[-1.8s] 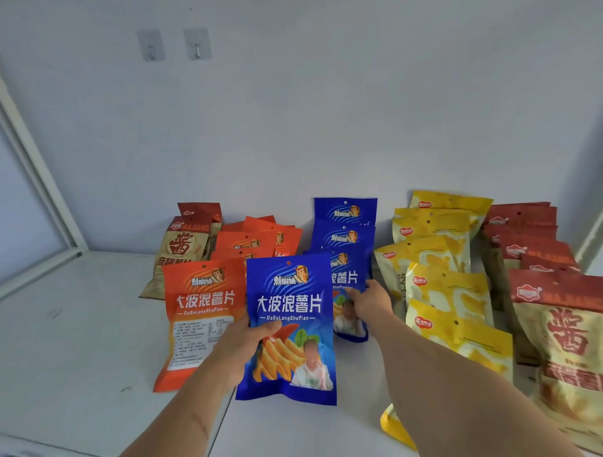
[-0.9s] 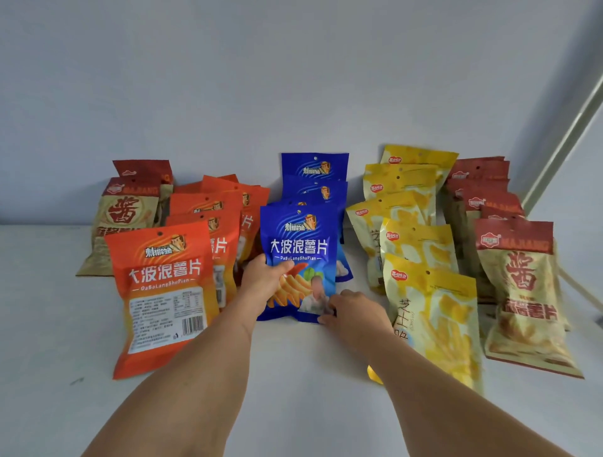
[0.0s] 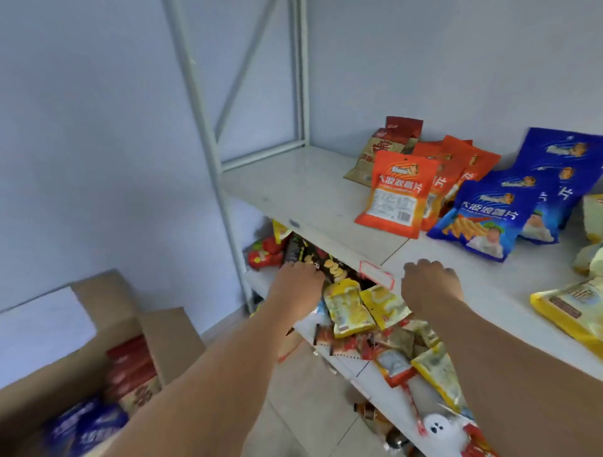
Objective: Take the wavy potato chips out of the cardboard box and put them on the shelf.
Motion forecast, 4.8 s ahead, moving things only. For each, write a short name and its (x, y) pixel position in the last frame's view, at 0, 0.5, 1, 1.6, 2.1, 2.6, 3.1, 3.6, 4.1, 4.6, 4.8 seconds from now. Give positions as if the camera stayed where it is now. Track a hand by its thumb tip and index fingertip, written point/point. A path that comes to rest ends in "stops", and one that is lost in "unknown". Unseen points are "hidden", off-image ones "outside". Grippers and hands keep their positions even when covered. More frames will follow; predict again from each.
blue wavy potato chip bag: (66, 422) (66, 422) (66, 422) (62, 420) (77, 423) (64, 402) (23, 376) (15, 371) (80, 311) (298, 241) (376, 225)
blue wavy potato chip bag: (99, 432) (99, 432) (99, 432) (87, 448) outside (77, 439) (51, 423) outside (127, 422) (324, 379) (405, 354)
left hand: (312, 283)/(314, 276) (77, 400)/(83, 393) outside (51, 424)/(47, 444) (81, 420)/(71, 431) (64, 408)/(66, 408) (28, 376)/(36, 373) (31, 361)/(38, 347) (103, 297)/(112, 284) (311, 231)/(313, 221) (382, 218)/(382, 210)
right hand: (414, 279)/(409, 270) (176, 364)/(170, 361) (57, 415)/(70, 411) (81, 449)/(110, 445) (95, 456)/(128, 450) (82, 437)/(95, 432) (59, 416)/(69, 415) (71, 450)/(85, 448) (140, 411)/(155, 411) (340, 374)/(344, 377) (420, 346)/(423, 353)

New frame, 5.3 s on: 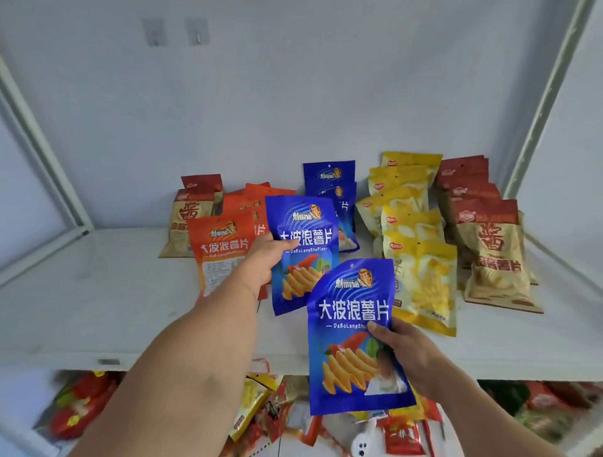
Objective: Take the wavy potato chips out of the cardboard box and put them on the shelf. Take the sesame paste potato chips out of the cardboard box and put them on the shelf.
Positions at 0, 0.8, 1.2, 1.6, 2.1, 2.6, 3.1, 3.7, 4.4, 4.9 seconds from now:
blue wavy potato chip bag: (303, 253) (311, 245) (282, 237) stops
blue wavy potato chip bag: (356, 336) (341, 301) (320, 290) (316, 280) (312, 276) stops
left hand: (300, 243)/(295, 240) (306, 237)/(300, 236) (280, 220)/(275, 217) (266, 273)/(263, 272) (180, 393)/(176, 390) outside unknown
right hand: (366, 321)/(364, 331) (350, 285)/(347, 294) (324, 275)/(331, 282) (320, 268)/(332, 271) (252, 324)/(255, 312) outside outside outside outside outside

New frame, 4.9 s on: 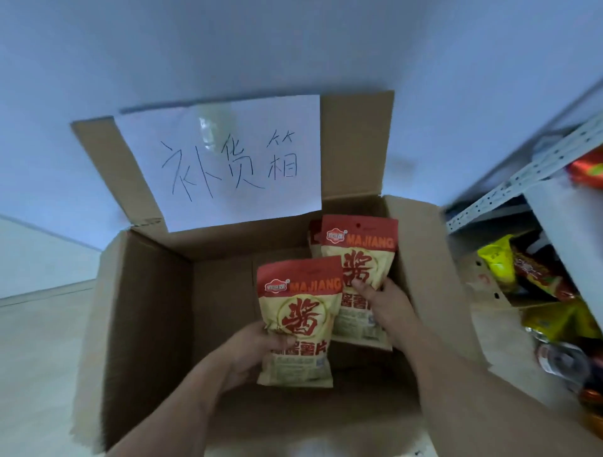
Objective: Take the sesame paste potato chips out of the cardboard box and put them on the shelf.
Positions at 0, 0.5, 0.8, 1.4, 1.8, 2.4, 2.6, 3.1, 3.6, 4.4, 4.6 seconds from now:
red and cream sesame paste chip bag: (299, 322) outside hidden hidden hidden hidden hidden hidden hidden hidden hidden
left hand: (294, 345)/(296, 332) outside unknown
right hand: (348, 280)/(355, 278) outside unknown

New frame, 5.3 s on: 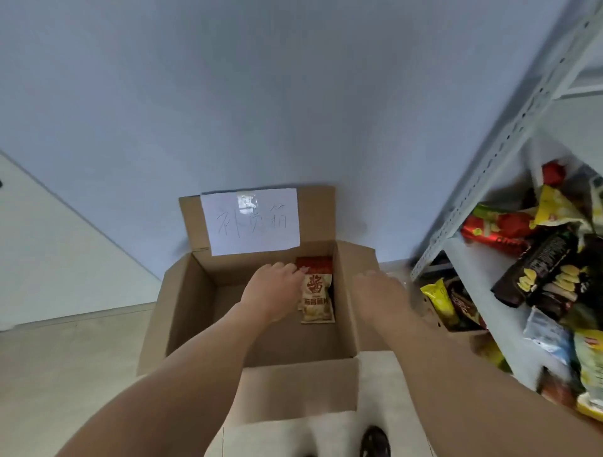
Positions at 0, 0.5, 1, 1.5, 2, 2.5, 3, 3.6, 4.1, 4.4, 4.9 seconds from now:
red and cream sesame paste chip bag: (316, 292) (316, 292) (315, 291) (313, 321) (311, 318) (318, 330) outside outside outside outside outside
red and cream sesame paste chip bag: (314, 259) (314, 259) (314, 259) (306, 268) (307, 267) (308, 251) (533, 346) outside outside outside outside
left hand: (304, 277)/(302, 275) (277, 273)/(272, 274) (295, 272)/(290, 284) (306, 271)/(308, 280) (310, 273)/(311, 276) (317, 252)/(317, 252) (526, 309)/(518, 311) outside outside outside outside
right hand: (365, 287)/(359, 286) (310, 292)/(319, 293) (308, 288)/(329, 292) (310, 327)/(314, 328) (309, 325)/(315, 320) (314, 343)/(318, 337) outside outside outside outside outside

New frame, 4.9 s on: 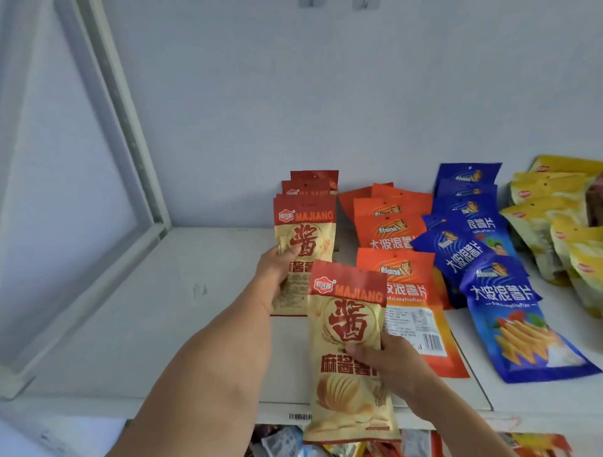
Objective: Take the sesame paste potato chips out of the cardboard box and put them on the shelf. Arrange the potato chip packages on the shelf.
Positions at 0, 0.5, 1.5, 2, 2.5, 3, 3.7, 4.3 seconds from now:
red and cream sesame paste chip bag: (306, 187) (306, 187) (306, 187) (306, 187) (302, 199) (296, 197) stops
red and cream sesame paste chip bag: (349, 351) (324, 328) (306, 302) (304, 304) (301, 275) stops
red and cream sesame paste chip bag: (303, 250) (311, 226) (311, 226) (311, 226) (305, 225) (298, 218) stops
left hand: (303, 244)/(301, 252) (271, 235)/(273, 253) (291, 252)/(270, 258) (272, 230)/(280, 248) (272, 199)/(293, 218) (259, 195)/(257, 201) (333, 307)/(322, 276) (330, 295)/(322, 274)
right hand: (346, 348)/(345, 345) (319, 323)/(324, 315) (307, 273)/(348, 273) (326, 226)/(331, 243) (337, 200)/(315, 217) (319, 176)/(333, 187) (282, 204)/(299, 192) (286, 204)/(299, 196)

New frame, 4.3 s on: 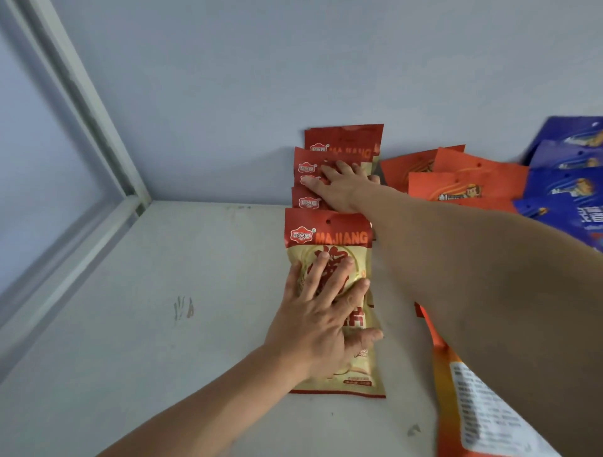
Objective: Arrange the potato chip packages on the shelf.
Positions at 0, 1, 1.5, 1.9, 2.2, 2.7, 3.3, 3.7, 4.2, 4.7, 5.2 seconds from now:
orange wavy potato chip bag: (481, 400) (564, 417) (538, 393) (526, 368) (508, 357) (510, 348) (521, 340) (560, 355) (576, 352) stops
orange wavy potato chip bag: (467, 229) (467, 229) (467, 229) (467, 229) (460, 224) (467, 221) (486, 213) (499, 219) (502, 222) (595, 219) (595, 219)
orange wavy potato chip bag: (457, 187) (457, 187) (457, 187) (457, 187) (463, 182) (486, 177) (486, 177) (481, 180) (463, 183) (435, 182) (435, 182)
orange wavy potato chip bag: (485, 168) (485, 168) (485, 168) (485, 168) (485, 168) (485, 168) (485, 168) (485, 168) (488, 166) (476, 159) (455, 160)
left hand: (374, 331)/(358, 288) (510, 325)/(447, 296) (469, 297)/(428, 277) (472, 287)/(441, 272) (470, 281)/(428, 264) (457, 261)/(415, 253) (455, 251)/(427, 235) (433, 192)/(434, 209) (408, 182)/(437, 204) (583, 321)/(515, 261) (525, 348)/(488, 295)
right hand: (306, 178)/(323, 163) outside/(563, 302) (588, 288)/(538, 276) (521, 267)/(533, 253) (548, 210)/(528, 214) (507, 220)/(511, 215) (523, 200)/(500, 200) (531, 201)/(497, 212) (513, 207)/(489, 223) (492, 173)/(523, 157) (438, 173)/(442, 154)

